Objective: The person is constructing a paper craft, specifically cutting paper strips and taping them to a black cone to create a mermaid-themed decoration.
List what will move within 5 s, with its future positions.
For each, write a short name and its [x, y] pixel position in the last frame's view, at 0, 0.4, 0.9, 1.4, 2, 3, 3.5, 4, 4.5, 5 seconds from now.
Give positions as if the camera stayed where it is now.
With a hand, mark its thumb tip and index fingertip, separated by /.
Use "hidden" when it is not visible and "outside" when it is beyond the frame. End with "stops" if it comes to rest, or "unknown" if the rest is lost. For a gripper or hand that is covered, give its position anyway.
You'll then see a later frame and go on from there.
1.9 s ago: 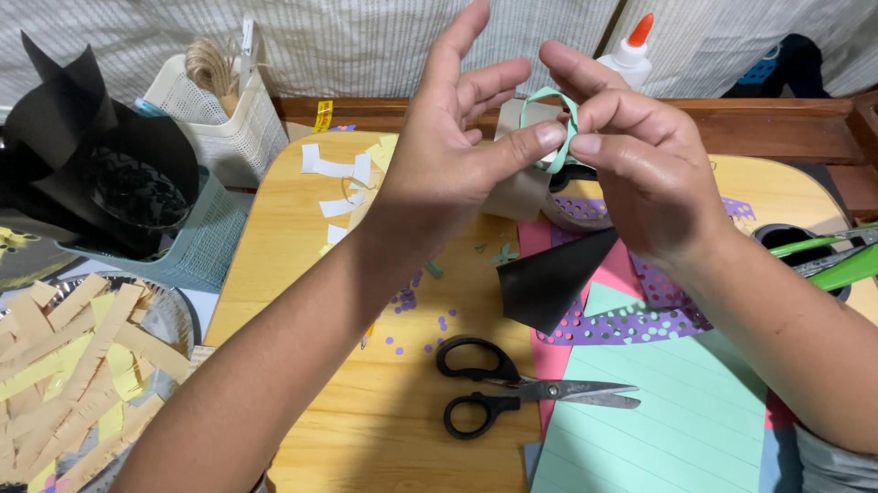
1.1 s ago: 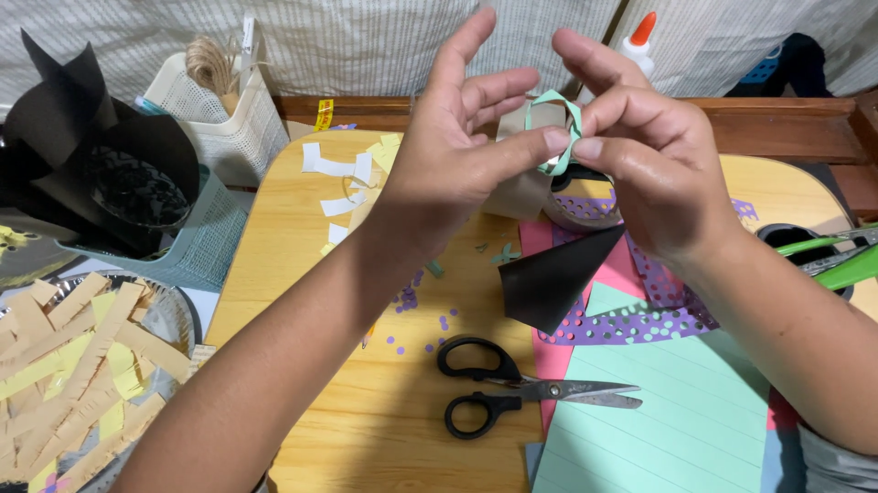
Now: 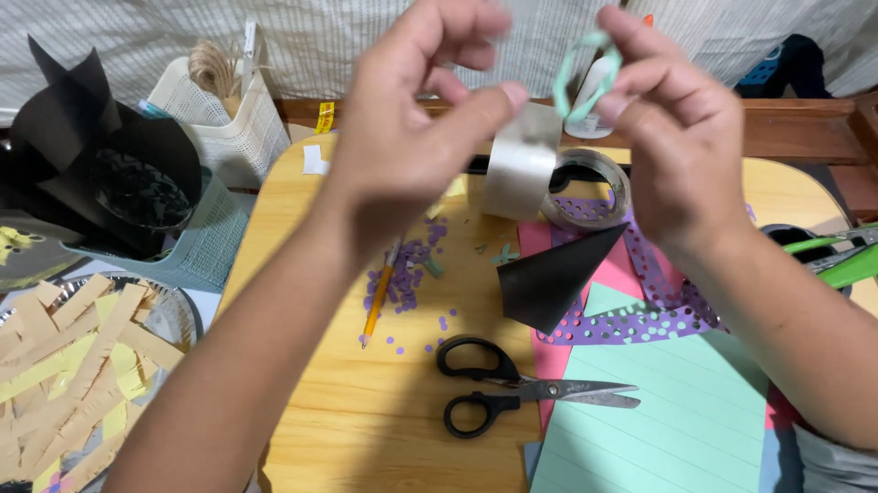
mint green paper loop: [587, 77] [636, 40] [632, 48] [588, 77] [549, 121] [669, 27] [677, 25] [594, 61] [630, 47] [633, 44]
black-handled scissors: [528, 390] [528, 390] [528, 390] [528, 390] [528, 390] [528, 390] [528, 390] [528, 390] [531, 394] [509, 416]
wide brown packing tape roll: [521, 162] [521, 162] [521, 162] [521, 162] [516, 168] [512, 88] [506, 114] stops
left hand: [519, 92]/[507, 27] [422, 139]/[389, 158] [460, 91]/[440, 111] [494, 130]/[462, 137] [514, 143]/[431, 139] [477, 108]/[481, 107] [483, 101]/[496, 111] [507, 79]/[517, 73] [470, 422]/[468, 414] [447, 432]/[440, 422]
right hand: [601, 103]/[610, 103] [649, 67]/[660, 68] [647, 72]/[658, 73] [603, 101]/[613, 96] [571, 133]/[575, 134] [685, 36]/[696, 31] [697, 30]/[706, 32] [606, 90]/[620, 82] [633, 81]/[644, 87] [638, 78]/[649, 79]

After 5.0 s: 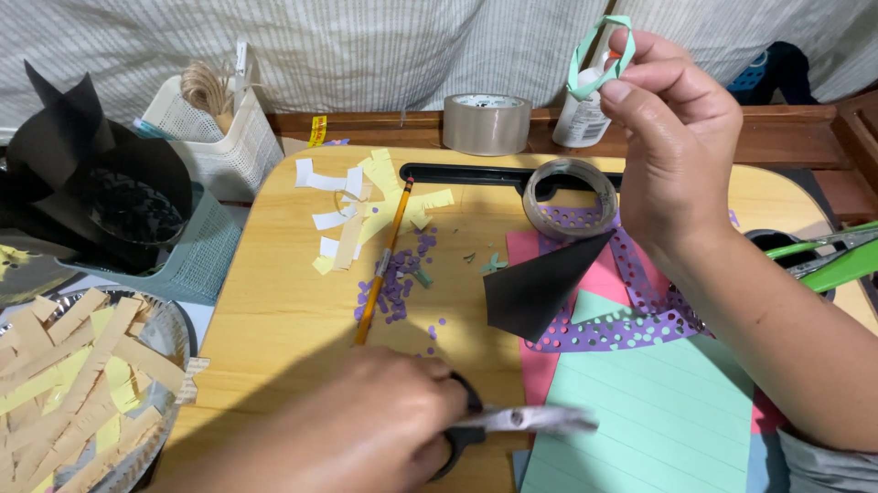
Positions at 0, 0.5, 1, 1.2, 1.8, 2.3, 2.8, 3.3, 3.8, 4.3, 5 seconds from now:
mint green paper loop: [601, 58] [608, 35] [538, 128] [531, 134] [567, 91] [555, 101] [549, 99] [636, 37] [536, 113] [502, 164] [464, 219]
black-handled scissors: [494, 419] [476, 128] [524, 65] [516, 66] [449, 126] [464, 183] [482, 172] [454, 160] [464, 202] [458, 212] [435, 137]
left hand: [432, 435]/[426, 425] [411, 210]/[454, 122] [527, 130]/[511, 44] [516, 134]/[508, 48] [407, 213]/[442, 134] [400, 244]/[421, 223] [423, 230]/[469, 166] [386, 217]/[427, 110] [406, 253]/[404, 217] [399, 255]/[402, 227] [414, 179]/[427, 161]
right hand: [607, 89]/[617, 90] [611, 86]/[622, 80] [547, 160]/[554, 151] [544, 166]/[545, 150] [590, 103]/[580, 101] [571, 121]/[560, 99] [568, 126]/[558, 118] [649, 54]/[653, 53] [549, 133]/[557, 125] [526, 191]/[526, 168] [506, 207]/[497, 176]

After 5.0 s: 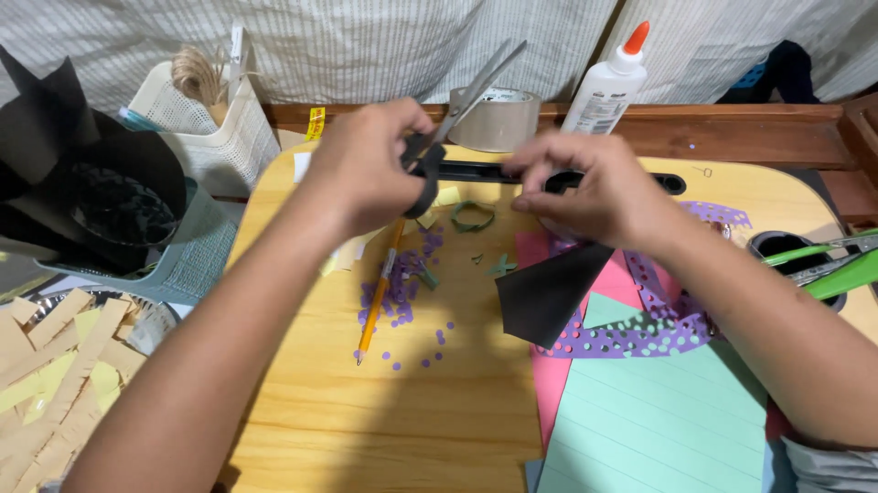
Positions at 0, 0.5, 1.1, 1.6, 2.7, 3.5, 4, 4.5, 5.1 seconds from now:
mint green paper loop: [472, 216] [492, 175] [540, 134] [535, 132] [529, 208] [613, 53] [606, 56] [590, 67] [584, 73]
black-handled scissors: [443, 130] [477, 89] [475, 75] [464, 71] [518, 131] [518, 98] [519, 152] stops
left hand: [422, 175]/[436, 156] [473, 154]/[483, 104] [512, 126]/[497, 71] [518, 118]/[488, 85] [509, 206]/[528, 155] [485, 181]/[522, 106] [470, 220]/[489, 187] [476, 221]/[519, 144] [477, 219]/[521, 141]
right hand: [516, 205]/[507, 173] [509, 188]/[505, 182] [568, 141]/[562, 143] [549, 145]/[549, 147] [550, 189]/[541, 195] [634, 73]/[638, 70] [627, 79]/[623, 83] [608, 101]/[617, 109] [602, 105]/[604, 110]

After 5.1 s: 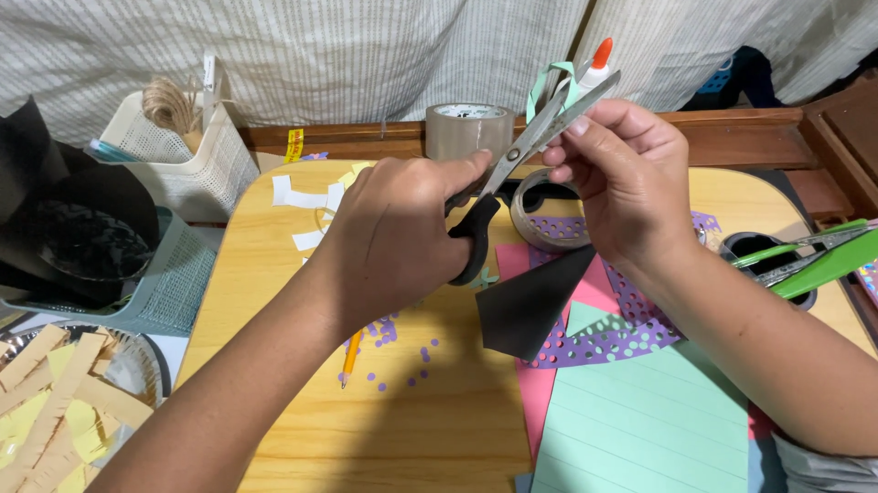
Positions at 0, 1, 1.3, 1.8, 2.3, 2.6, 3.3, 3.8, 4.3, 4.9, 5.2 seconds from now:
mint green paper loop: [551, 93] [556, 104] [556, 106] [553, 106] [555, 104] [556, 105] [557, 100] [506, 152] [502, 160] [498, 165] [565, 94]
black-handled scissors: [497, 174] [494, 177] [497, 180] [501, 181] [501, 180] [500, 182] [428, 170] [445, 105] [458, 105] [455, 104] [467, 136]
left hand: [456, 240]/[494, 161] [447, 247]/[485, 172] [455, 245]/[493, 165] [460, 241]/[485, 217] [459, 240]/[486, 218] [462, 229]/[483, 221] [448, 271]/[465, 202] [474, 160]/[469, 114] [472, 175]/[478, 129] [476, 168]/[470, 135] [423, 214]/[463, 168]
right hand: [571, 123]/[573, 127] [566, 128]/[569, 144] [567, 133]/[570, 137] [571, 134]/[576, 135] [570, 133]/[580, 130] [569, 132]/[575, 131] [571, 130]/[572, 132] [530, 180]/[529, 183] [535, 169]/[533, 163] [524, 178]/[523, 182] [585, 115]/[579, 119]

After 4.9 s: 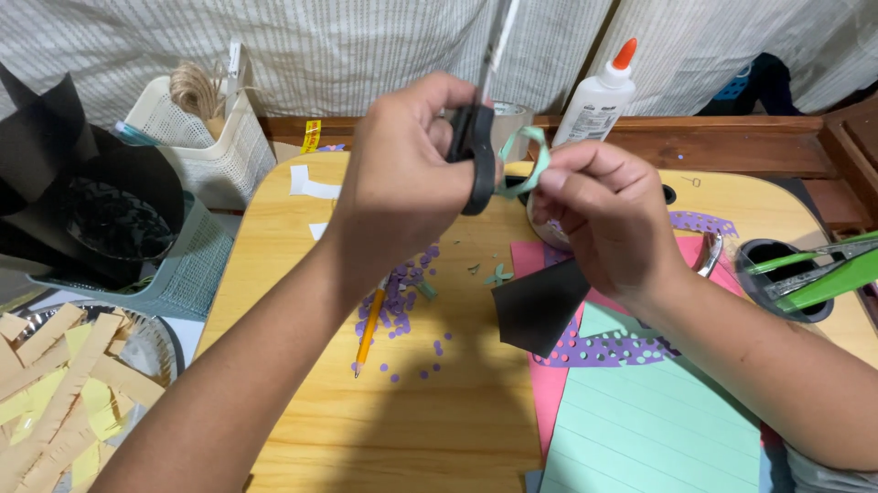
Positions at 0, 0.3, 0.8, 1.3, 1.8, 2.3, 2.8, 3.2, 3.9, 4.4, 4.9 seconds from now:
mint green paper loop: [523, 162] [593, 93] [601, 91] [590, 101] [591, 105] [602, 104] [602, 102] [599, 103] [590, 102] [596, 102] [584, 104]
black-handled scissors: [484, 99] [495, 131] [507, 175] [510, 177] [513, 179] [524, 181] [527, 181] [526, 183] [495, 20] [575, 58] [561, 60]
left hand: [502, 163]/[497, 130] [448, 208]/[489, 163] [437, 244]/[438, 203] [437, 245]/[446, 207] [450, 240]/[469, 199] [471, 236]/[507, 209] [475, 228]/[534, 199] [479, 225]/[492, 224] [540, 75]/[526, 9] [581, 127]/[596, 63] [571, 118]/[577, 60]
right hand: [547, 177]/[545, 180] [612, 114]/[605, 119] [614, 123]/[609, 127] [602, 133]/[593, 124] [601, 137]/[589, 128] [603, 137]/[598, 137] [605, 133]/[599, 141] [602, 135]/[597, 141] [615, 123]/[609, 123] [604, 123]/[606, 121] [586, 128]/[601, 129]

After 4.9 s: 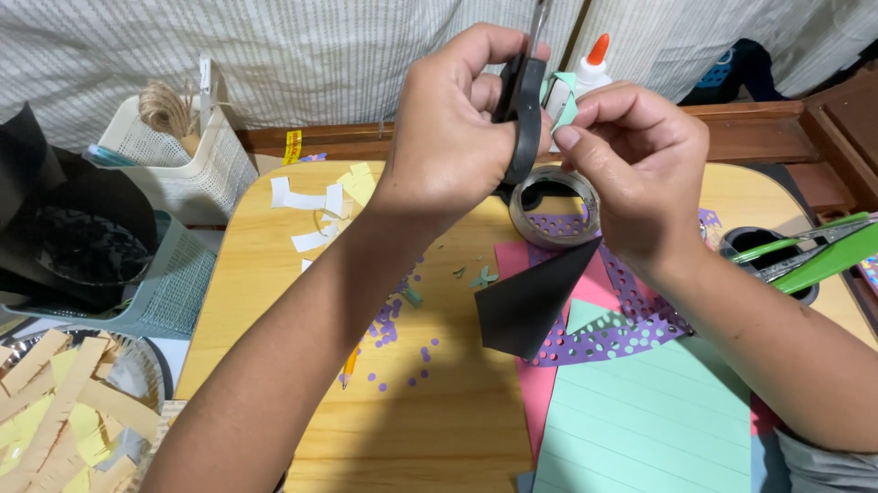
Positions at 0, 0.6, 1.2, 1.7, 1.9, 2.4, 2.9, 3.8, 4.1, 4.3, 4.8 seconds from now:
mint green paper loop: [557, 104] [545, 113] [565, 86] [573, 72] [569, 72] [567, 72] [567, 74] [585, 71] [596, 65] stops
black-handled scissors: [531, 62] [481, 33] [472, 83] [460, 144] [471, 143] [480, 143] [486, 144] [499, 143] [509, 141] stops
left hand: [544, 119]/[546, 61] [509, 105]/[507, 44] [464, 159]/[483, 129] [377, 218]/[381, 197] [388, 217]/[406, 196] [406, 211]/[427, 190] [414, 209]/[424, 187] [430, 198]/[436, 181] [453, 184]/[444, 184] [453, 192]/[468, 188] [464, 197]/[456, 182]
right hand: [561, 128]/[576, 128] [558, 137]/[563, 127] [580, 111]/[589, 107] [578, 111]/[578, 101] [576, 113]/[577, 105] [574, 112]/[576, 112] [576, 113]/[581, 125] [583, 114]/[597, 128] [586, 113]/[602, 119] [596, 104]/[604, 108] [593, 106]/[604, 110]

